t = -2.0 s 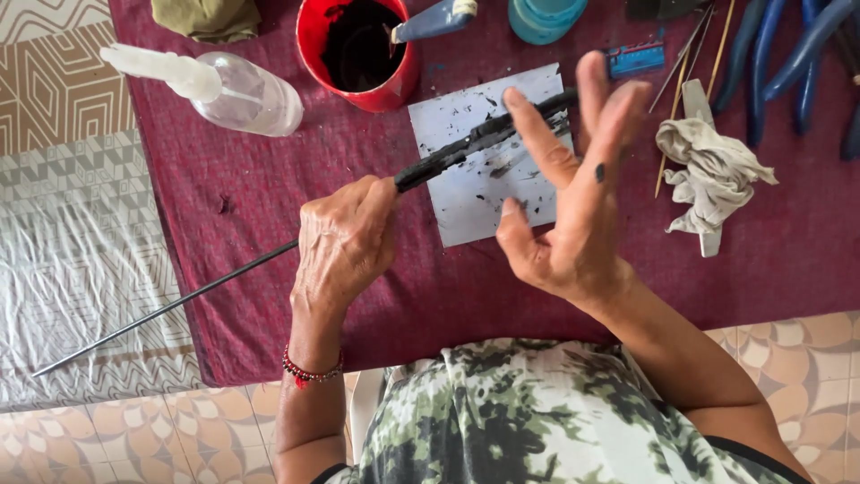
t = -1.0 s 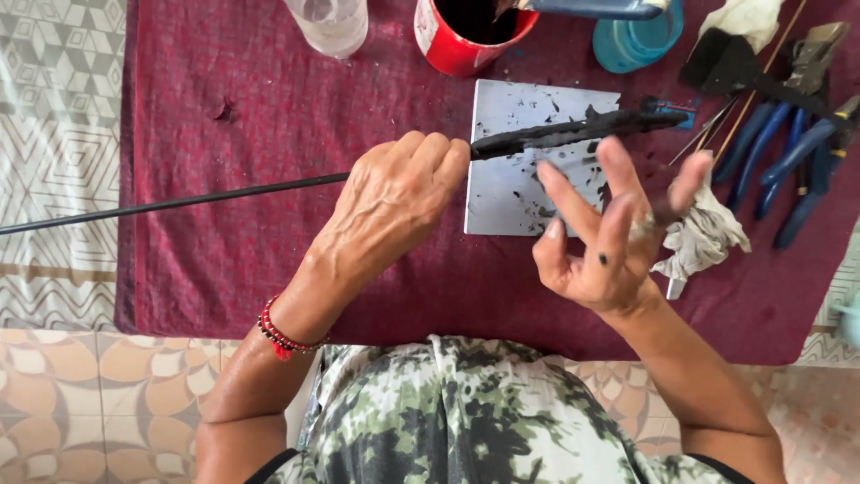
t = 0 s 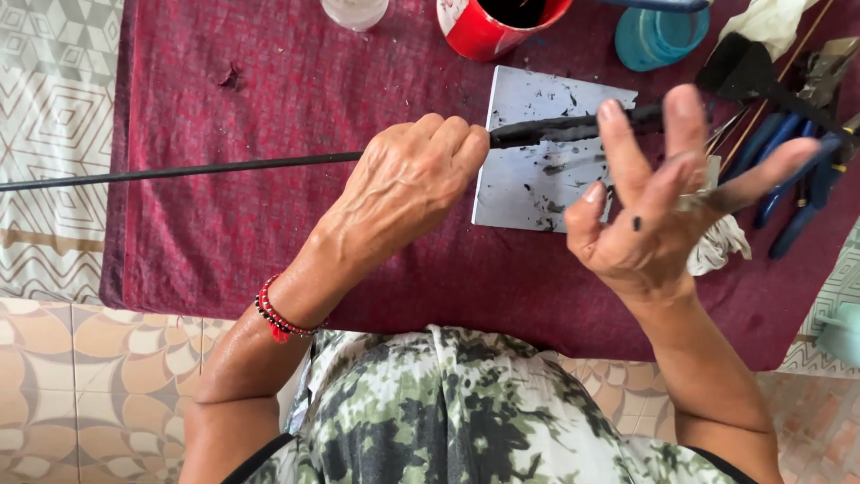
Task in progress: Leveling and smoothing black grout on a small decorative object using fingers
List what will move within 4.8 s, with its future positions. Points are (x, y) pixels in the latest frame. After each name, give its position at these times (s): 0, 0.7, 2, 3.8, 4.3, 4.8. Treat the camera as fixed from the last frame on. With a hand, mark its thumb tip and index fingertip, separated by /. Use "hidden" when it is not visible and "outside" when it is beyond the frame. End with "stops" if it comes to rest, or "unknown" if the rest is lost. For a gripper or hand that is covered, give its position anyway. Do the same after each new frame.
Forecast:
black grouted ornament on a long rod: (578, 128) (586, 132) (559, 166) stops
right hand: (595, 194)/(680, 167) (544, 186)/(607, 144) (617, 226)/(703, 190) (563, 244)/(606, 181) (541, 258)/(566, 204) (535, 267)/(556, 216)

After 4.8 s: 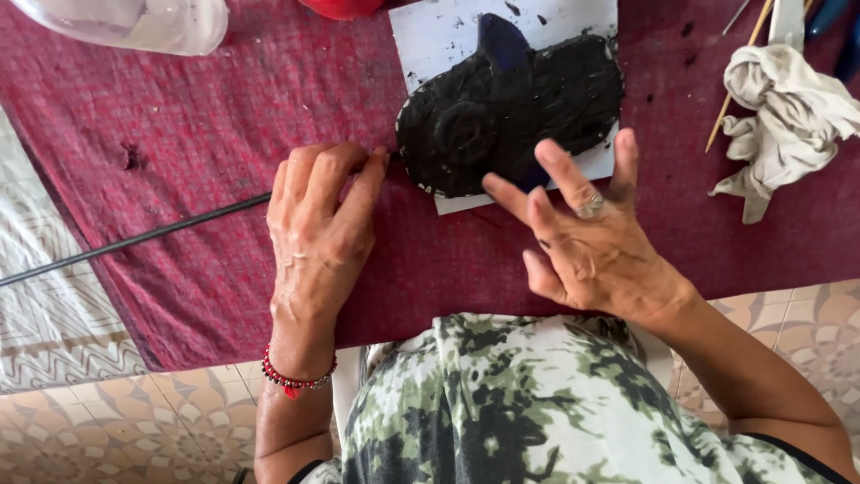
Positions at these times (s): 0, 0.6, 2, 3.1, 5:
right hand: (523, 245)/(520, 187) (471, 231)/(489, 164) (533, 204)/(593, 96) (560, 195)/(627, 76) (527, 221)/(557, 144)

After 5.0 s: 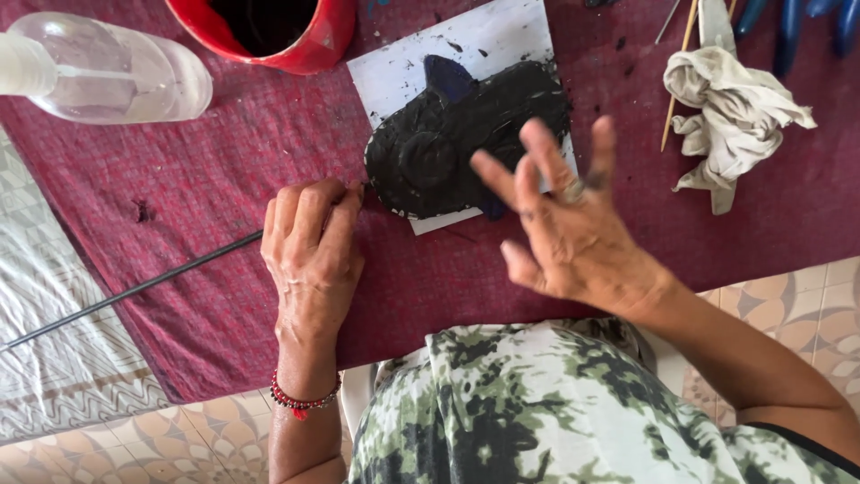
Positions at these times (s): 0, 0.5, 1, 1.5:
right hand: (498, 234)/(510, 161) (547, 194)/(614, 100) (533, 207)/(580, 109) (534, 215)/(577, 112)

